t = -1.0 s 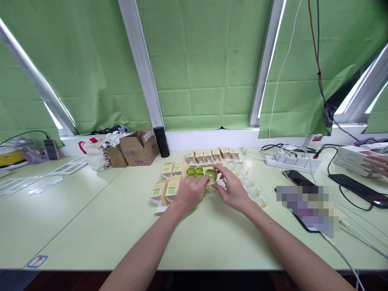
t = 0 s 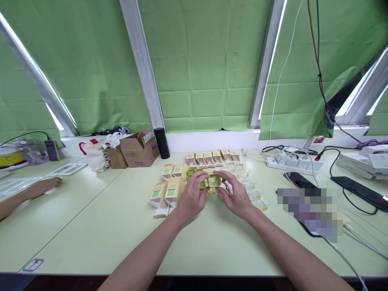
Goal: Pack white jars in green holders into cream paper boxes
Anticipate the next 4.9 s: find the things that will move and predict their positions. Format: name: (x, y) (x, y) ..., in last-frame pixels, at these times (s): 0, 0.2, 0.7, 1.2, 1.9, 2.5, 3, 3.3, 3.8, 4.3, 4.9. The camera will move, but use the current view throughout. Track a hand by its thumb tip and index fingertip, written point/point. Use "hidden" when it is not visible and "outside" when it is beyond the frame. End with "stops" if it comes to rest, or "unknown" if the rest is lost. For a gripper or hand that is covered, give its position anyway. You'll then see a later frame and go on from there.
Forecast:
green plastic holder: (214, 181) (214, 181) (212, 180) (213, 181) (216, 181) (215, 186) (204, 176) stops
small white jar: hidden hidden hidden hidden hidden hidden (223, 194) (223, 194) (222, 194) (221, 179) (223, 179)
left hand: (206, 187)/(210, 177) (205, 186)/(210, 177) (208, 184)/(207, 176) (209, 182)/(207, 181) (207, 183)/(207, 177) (211, 191)/(218, 178) (207, 183)/(201, 170) (207, 183)/(198, 170) (208, 184)/(199, 171) (207, 183)/(200, 172) (207, 180)/(201, 169)
right hand: (219, 187)/(216, 173) (218, 188)/(216, 174) (217, 190)/(216, 173) (217, 189)/(215, 175) (218, 186)/(217, 177) (217, 186)/(213, 181) (227, 186)/(224, 185) (226, 195)/(224, 191) (229, 197)/(224, 195) (225, 177)/(221, 175) (223, 181)/(225, 173)

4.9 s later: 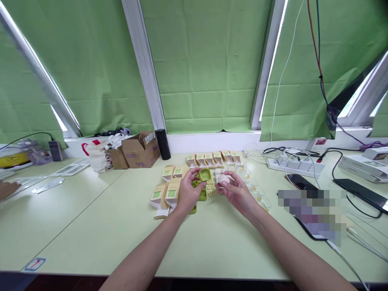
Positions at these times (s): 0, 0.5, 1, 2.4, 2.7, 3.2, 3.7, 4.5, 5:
green plastic holder: (205, 175) (208, 176) (209, 180) (213, 186) (213, 185) (213, 183) (207, 178) (202, 175) (205, 177)
small white jar: (223, 180) (224, 179) (222, 178) (219, 185) (219, 184) (218, 184) (222, 185) (222, 196) (222, 205)
left hand: (207, 182)/(201, 170) (206, 182)/(206, 169) (209, 186)/(207, 174) (213, 192)/(214, 179) (214, 191)/(214, 178) (216, 191)/(213, 172) (210, 184)/(207, 173) (207, 182)/(199, 170) (209, 183)/(203, 170)
right hand: (222, 183)/(225, 175) (222, 180)/(221, 174) (224, 179)/(222, 173) (217, 185)/(216, 184) (217, 183)/(215, 176) (217, 182)/(215, 180) (221, 187)/(219, 182) (210, 203)/(216, 205) (222, 186)/(220, 190)

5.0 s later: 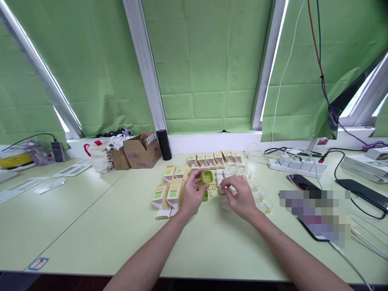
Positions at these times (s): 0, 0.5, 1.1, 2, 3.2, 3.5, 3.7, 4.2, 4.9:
green plastic holder: (207, 177) (213, 181) (213, 181) (215, 186) (214, 186) (212, 182) (215, 186) stops
small cream plastic insert: (221, 188) (225, 177) (222, 179) (218, 186) (215, 183) (214, 182) hidden hidden hidden
left hand: (211, 183)/(204, 170) (215, 187)/(211, 174) (215, 187)/(212, 175) (220, 193)/(216, 179) (220, 193)/(217, 180) (215, 187)/(212, 174) (219, 191)/(216, 178) (214, 183)/(212, 185) (214, 183)/(211, 185)
right hand: (224, 186)/(222, 190) (228, 175)/(225, 177) (222, 182)/(222, 179) (223, 185)/(219, 186) (221, 187)/(215, 188) (222, 189)/(216, 177) stops

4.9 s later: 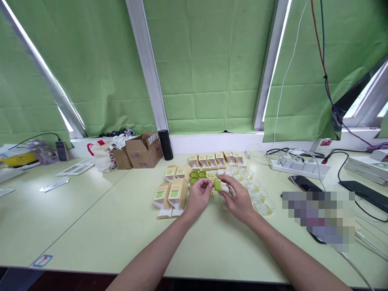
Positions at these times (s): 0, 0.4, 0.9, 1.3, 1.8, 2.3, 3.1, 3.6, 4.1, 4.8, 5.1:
left hand: (216, 183)/(212, 186) (215, 182)/(211, 185) (210, 180)/(209, 181) (216, 191)/(215, 176) (216, 190)/(217, 178) (216, 189)/(216, 177) (216, 189)/(216, 177) (214, 185)/(213, 175) (209, 180)/(212, 189) (220, 189)/(215, 173) (222, 191)/(218, 176)
right hand: (222, 190)/(218, 178) (223, 190)/(219, 177) (225, 189)/(221, 175) (224, 190)/(218, 180) (224, 191)/(215, 184) (224, 191)/(215, 186) (224, 190)/(215, 185) (223, 191)/(218, 176) (222, 191)/(216, 178) (222, 187)/(220, 174) (221, 190)/(220, 176)

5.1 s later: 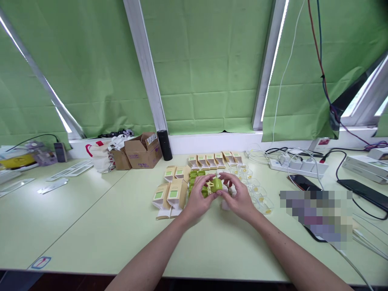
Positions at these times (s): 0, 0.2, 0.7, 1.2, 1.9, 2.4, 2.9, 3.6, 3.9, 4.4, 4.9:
green plastic holder: (216, 185) (212, 181) (204, 179) (206, 180) (210, 183) (212, 186) (214, 187) (215, 187) (216, 187) (215, 185) (213, 180)
small white jar: (225, 205) (225, 205) (224, 204) (223, 182) (221, 183) (220, 185) (222, 186) (223, 186) (222, 187) (221, 185) (215, 183)
left hand: (221, 191)/(217, 176) (215, 188)/(210, 175) (211, 185)/(202, 174) (212, 187)/(204, 175) (213, 191)/(210, 177) (214, 193)/(214, 180) (215, 194)/(215, 180) (216, 194)/(216, 181) (216, 193)/(216, 180) (218, 192)/(215, 174) (212, 185)/(211, 172)
right hand: (219, 189)/(219, 176) (224, 190)/(222, 188) (227, 208)/(227, 203) (225, 180)/(222, 181) (222, 183)/(220, 182) (219, 184)/(219, 185) (221, 184)/(221, 186) (221, 183)/(220, 188) (220, 183)/(217, 182) (219, 183)/(216, 180) (219, 188)/(219, 177)

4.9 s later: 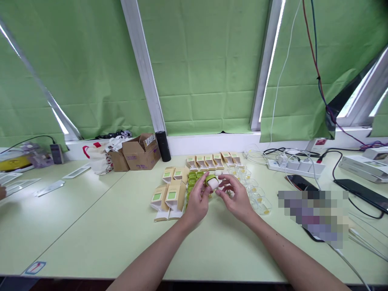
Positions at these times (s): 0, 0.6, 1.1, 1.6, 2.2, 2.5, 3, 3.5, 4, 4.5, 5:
small white jar: (213, 184) (216, 188) (216, 187) (215, 188) (214, 187) (213, 187) (215, 185) (220, 176) (218, 181) (214, 181) (209, 181)
left hand: (210, 186)/(209, 173) (214, 188)/(215, 176) (215, 186)/(215, 176) (217, 189)/(216, 177) (218, 189)/(216, 178) (218, 188)/(216, 178) (218, 188)/(214, 174) (208, 185)/(206, 174) (212, 190)/(215, 176) (214, 187)/(211, 176) (205, 176)/(206, 186)
right hand: (217, 189)/(217, 178) (218, 191)/(211, 183) (218, 191)/(211, 182) (218, 193)/(211, 182) (219, 192)/(211, 182) (219, 192)/(211, 182) (219, 190)/(216, 178) (221, 183)/(221, 174) (220, 181)/(217, 182) (222, 180)/(220, 190) (233, 177)/(231, 180)

